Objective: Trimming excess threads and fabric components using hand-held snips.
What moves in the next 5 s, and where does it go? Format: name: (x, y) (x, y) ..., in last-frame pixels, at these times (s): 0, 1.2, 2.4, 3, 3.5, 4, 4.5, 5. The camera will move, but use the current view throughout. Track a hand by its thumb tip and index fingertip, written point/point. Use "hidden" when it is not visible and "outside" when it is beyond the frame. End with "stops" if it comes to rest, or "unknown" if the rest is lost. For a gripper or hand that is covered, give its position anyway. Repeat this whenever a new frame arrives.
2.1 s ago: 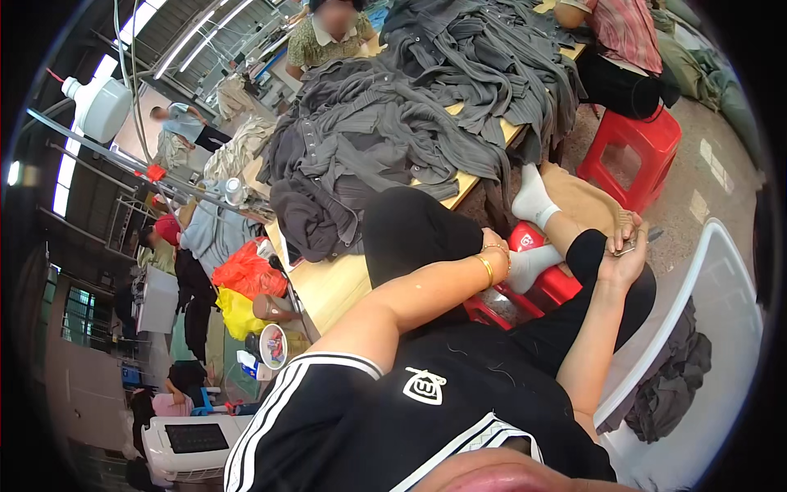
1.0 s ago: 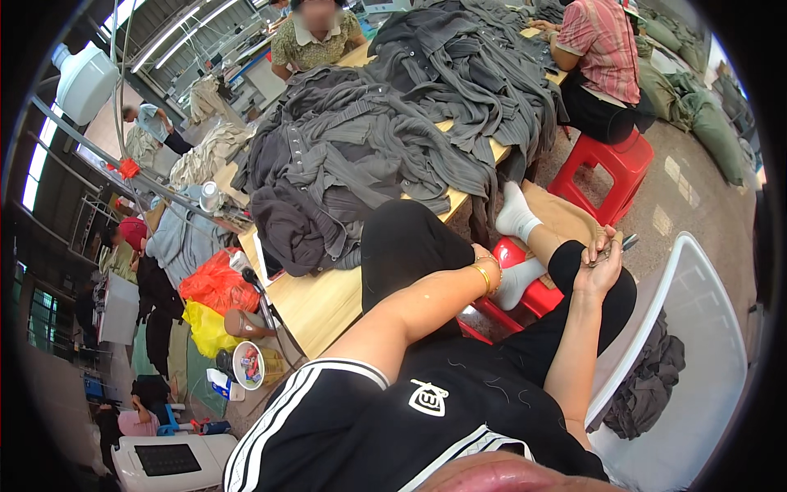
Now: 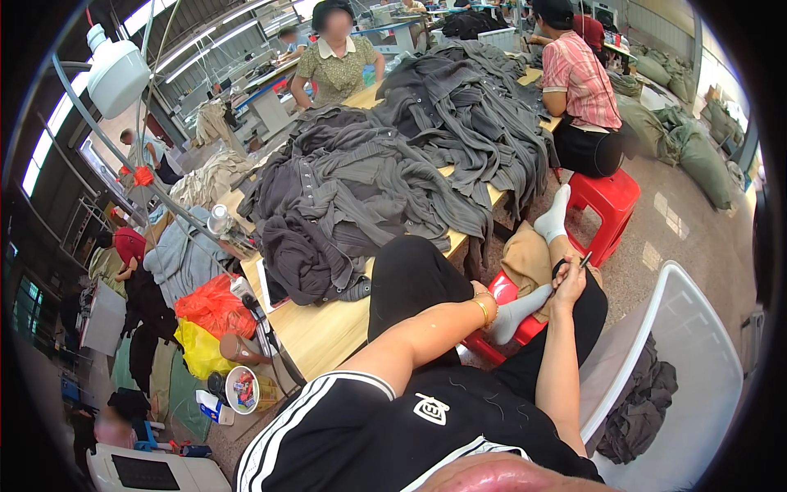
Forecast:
small black thread snips: (582, 263) hidden (550, 241) (548, 254) (563, 253) (572, 253) (567, 256) (561, 256)
left hand: (488, 311)/(486, 300) (484, 302)/(484, 286) (523, 286)/(507, 256) (517, 281)/(505, 250) (511, 280)/(505, 248) (508, 280)/(506, 250) (510, 280)/(505, 250) (518, 284)/(510, 252)
right hand: (577, 256)/(567, 258) (524, 233)/(522, 216) (542, 237)/(532, 238) (538, 251)/(531, 250) (553, 248)/(542, 252) (566, 251)/(553, 251) (558, 255)/(547, 255) (554, 256)/(544, 256)

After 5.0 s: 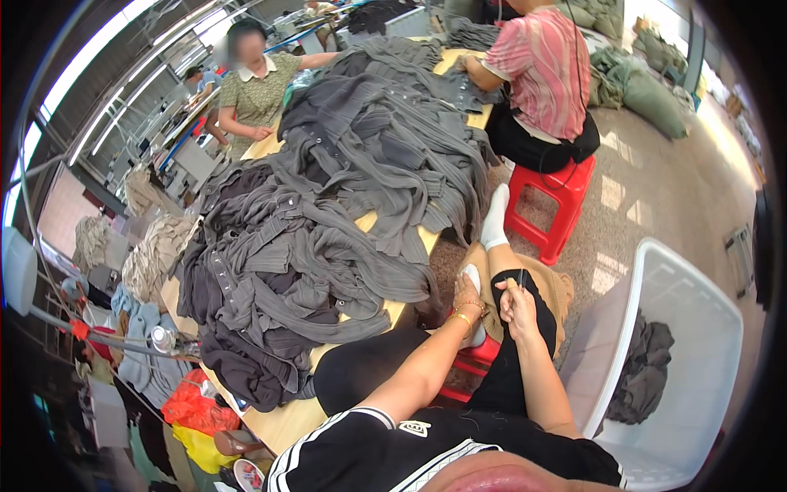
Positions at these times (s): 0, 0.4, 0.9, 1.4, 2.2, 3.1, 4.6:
left hand: (479, 304)/(463, 272) (480, 299)/(468, 274) (484, 302)/(467, 272) (482, 294)/(470, 273) (475, 293)/(462, 276) (480, 281)/(469, 270) (486, 300)/(464, 276)

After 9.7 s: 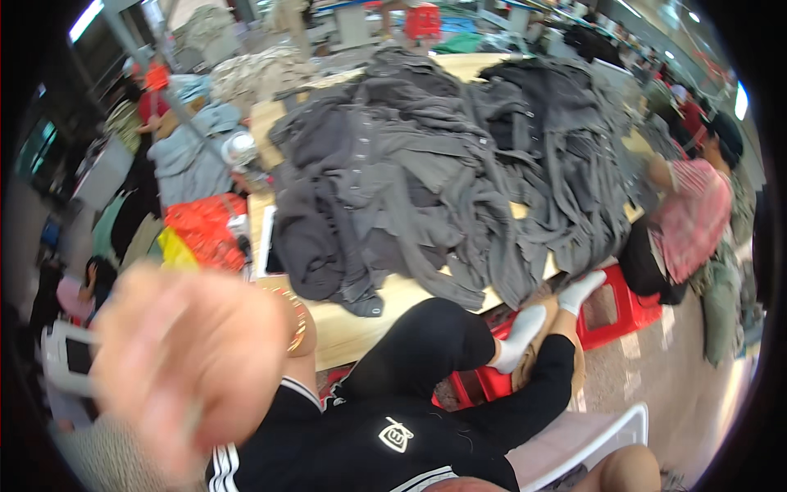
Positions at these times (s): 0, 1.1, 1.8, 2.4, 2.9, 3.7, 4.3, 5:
left hand: (212, 436)/(216, 403) (386, 199)/(361, 178) (384, 202)/(366, 181) (384, 202)/(367, 181) unknown
right hand: (627, 287)/(627, 273) (602, 328)/(605, 323) (573, 318)/(575, 313) (574, 320)/(578, 317) (572, 320)/(576, 316) (575, 321)/(580, 319) stops

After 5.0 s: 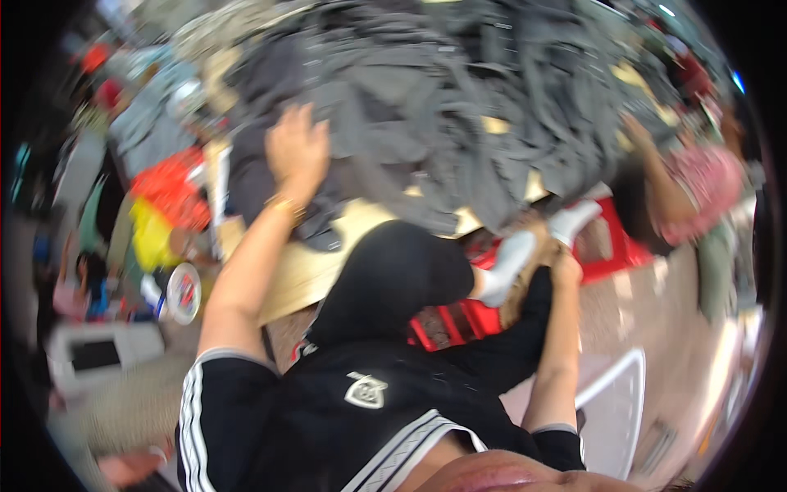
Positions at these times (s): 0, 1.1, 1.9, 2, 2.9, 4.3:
left hand: (322, 125)/(307, 107) (312, 127)/(298, 108) (306, 126)/(295, 106) stops

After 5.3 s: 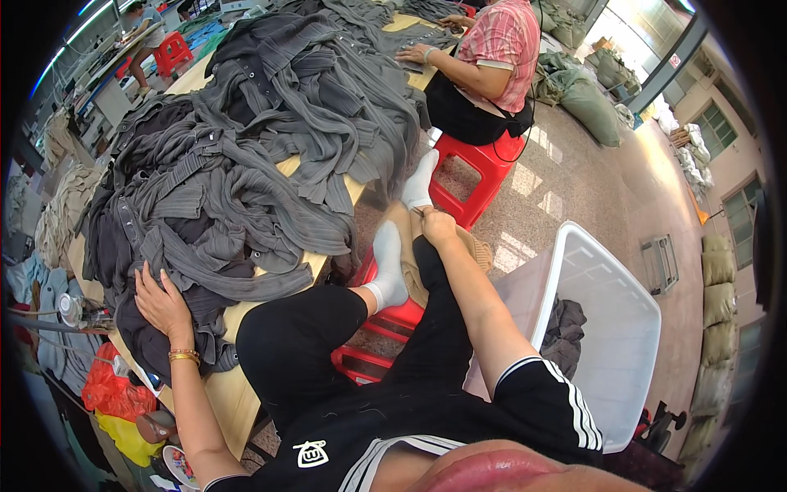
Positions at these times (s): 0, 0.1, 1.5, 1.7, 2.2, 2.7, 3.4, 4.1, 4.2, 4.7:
small black thread snips: (419, 210) (420, 211) hidden hidden (414, 205) (243, 273) (218, 259) (191, 217) hidden hidden
dark gray ribbed cardigan with metal hooks: (120, 234) (120, 234) (132, 245) (121, 264) (132, 309) (149, 323) (152, 331) (138, 316) (144, 306) (284, 204)
left hand: (159, 272)/(142, 263) (160, 272)/(143, 262) (143, 232)/(134, 233) (96, 236)/(100, 236) (157, 292)/(158, 266) (249, 328)/(235, 306) (212, 321)/(206, 309) (210, 331)/(202, 328) (202, 332)/(193, 327) (186, 302)/(142, 277)
right hand: (424, 216)/(428, 216) (425, 216)/(429, 216) (439, 194)/(442, 189) (446, 194)/(440, 187) (394, 205)/(383, 195) (225, 306)/(221, 284) (207, 288)/(206, 273) (187, 257)/(181, 246) (198, 219)/(179, 208) (509, 204)/(504, 132)

